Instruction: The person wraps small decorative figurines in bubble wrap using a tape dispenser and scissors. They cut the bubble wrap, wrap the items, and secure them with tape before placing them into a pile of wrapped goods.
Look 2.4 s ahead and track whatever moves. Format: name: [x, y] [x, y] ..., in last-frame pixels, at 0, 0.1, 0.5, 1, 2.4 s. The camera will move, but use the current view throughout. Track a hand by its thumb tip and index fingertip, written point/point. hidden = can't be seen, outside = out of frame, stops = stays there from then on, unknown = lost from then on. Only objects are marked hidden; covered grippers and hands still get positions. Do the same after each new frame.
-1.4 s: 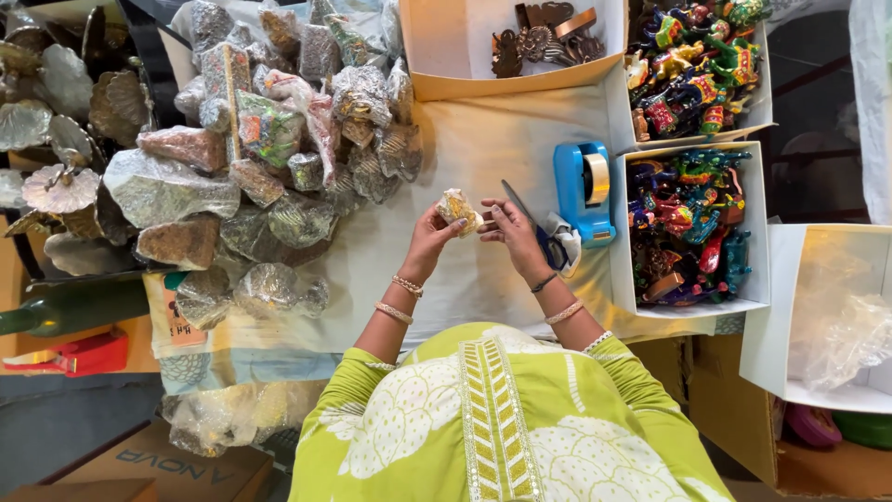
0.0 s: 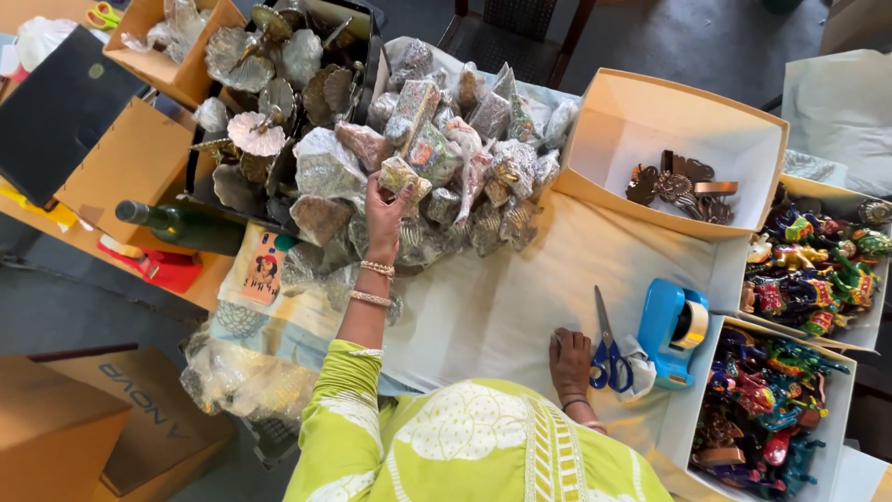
small bubble-wrapped golden figurine: [403, 179] [402, 169] [390, 86] [405, 98] [408, 113]
left hand: [411, 186]/[395, 172] [410, 176]/[395, 162] [402, 87]/[381, 70] [397, 95]/[384, 81] [536, 327]/[545, 290]
right hand: [553, 339]/[556, 331] [552, 339]/[556, 330] [555, 340]/[559, 332] [560, 344]/[565, 337] [593, 343]/[610, 332]

